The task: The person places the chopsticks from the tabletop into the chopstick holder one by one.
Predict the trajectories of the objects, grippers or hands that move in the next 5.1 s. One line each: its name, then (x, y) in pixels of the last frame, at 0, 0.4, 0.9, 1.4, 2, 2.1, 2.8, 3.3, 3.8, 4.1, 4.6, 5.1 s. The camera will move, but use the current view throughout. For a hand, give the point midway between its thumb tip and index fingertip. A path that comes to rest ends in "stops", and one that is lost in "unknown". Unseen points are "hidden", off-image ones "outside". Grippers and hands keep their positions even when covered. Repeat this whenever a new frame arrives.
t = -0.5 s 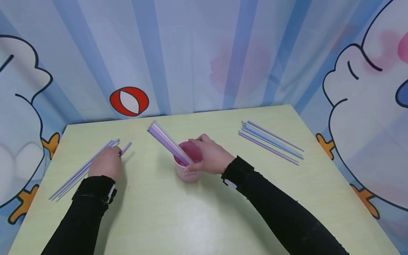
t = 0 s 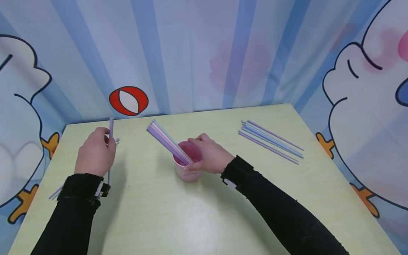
purple straw chopstick: (110, 152) (117, 138) (124, 127) (136, 128) (137, 127) (139, 128) (157, 141) (162, 144) (168, 147) (168, 147) hidden hidden
left hand: (118, 136) (114, 123) (117, 115) (129, 115) (131, 115) (133, 117) (148, 131) (155, 135) (156, 138) (144, 140) (122, 145) (117, 155)

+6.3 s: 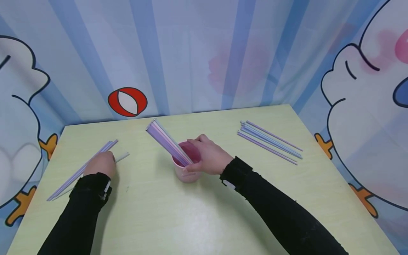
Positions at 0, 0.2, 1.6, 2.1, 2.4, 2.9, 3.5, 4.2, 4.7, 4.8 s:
pale green straw chopstick: (91, 176) (94, 179) (108, 137) (113, 122) (131, 123) (148, 130) (158, 139) (162, 144) (166, 148) (166, 148)
left hand: (120, 160) (124, 162) (102, 119) (105, 107) (122, 108) (137, 115) (149, 126) (155, 136) (154, 138) (151, 139)

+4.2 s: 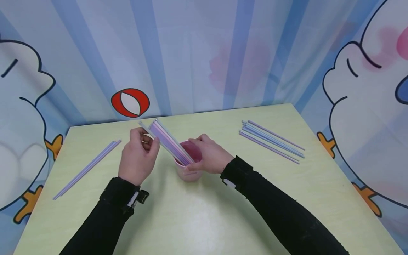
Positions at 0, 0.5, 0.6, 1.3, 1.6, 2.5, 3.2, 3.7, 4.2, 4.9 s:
purple straw chopstick: (89, 169) (89, 169) (89, 169) (89, 169) (89, 170) (88, 170) (92, 173) (101, 176) (112, 159) (119, 132)
left hand: (156, 135) (155, 138) (153, 138) (122, 146) (119, 152) (115, 156) (116, 157) (121, 158) (123, 142) (119, 122)

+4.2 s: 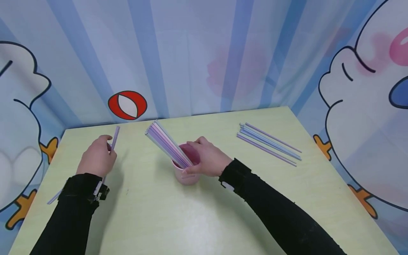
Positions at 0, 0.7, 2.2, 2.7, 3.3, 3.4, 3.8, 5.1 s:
purple straw chopstick: (108, 161) (117, 134) (152, 142) (159, 146) (162, 149) (163, 150) (166, 151) hidden
left hand: (119, 144) (116, 124) (146, 131) (153, 139) (158, 145) (159, 146) (153, 146) (107, 161)

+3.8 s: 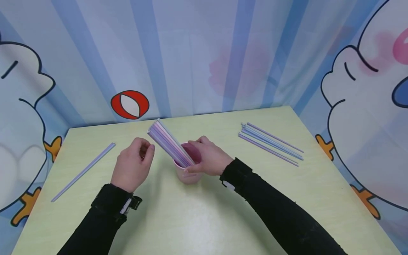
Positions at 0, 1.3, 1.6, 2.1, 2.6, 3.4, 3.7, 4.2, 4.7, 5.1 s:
blue straw chopstick: (84, 172) (84, 173) (84, 173) (89, 174) (97, 181) (114, 154) (115, 144) (118, 129) (137, 129) (150, 135)
left hand: (155, 145) (110, 160) (108, 161) (111, 161) (119, 163) (120, 141) (117, 133) (119, 121) (136, 122) (146, 127)

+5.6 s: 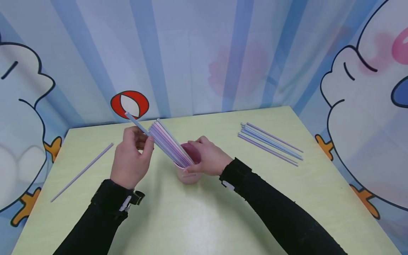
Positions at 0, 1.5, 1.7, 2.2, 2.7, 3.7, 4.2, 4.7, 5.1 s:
blue straw chopstick: (156, 140) (166, 149) stops
purple straw chopstick: (82, 172) (82, 172) (82, 172) (82, 172) (82, 173) (87, 179) (104, 174) (110, 158) (119, 143)
left hand: (153, 134) (150, 147) (139, 147) (118, 148) (112, 154) (116, 161) (123, 155) (117, 141) (115, 127)

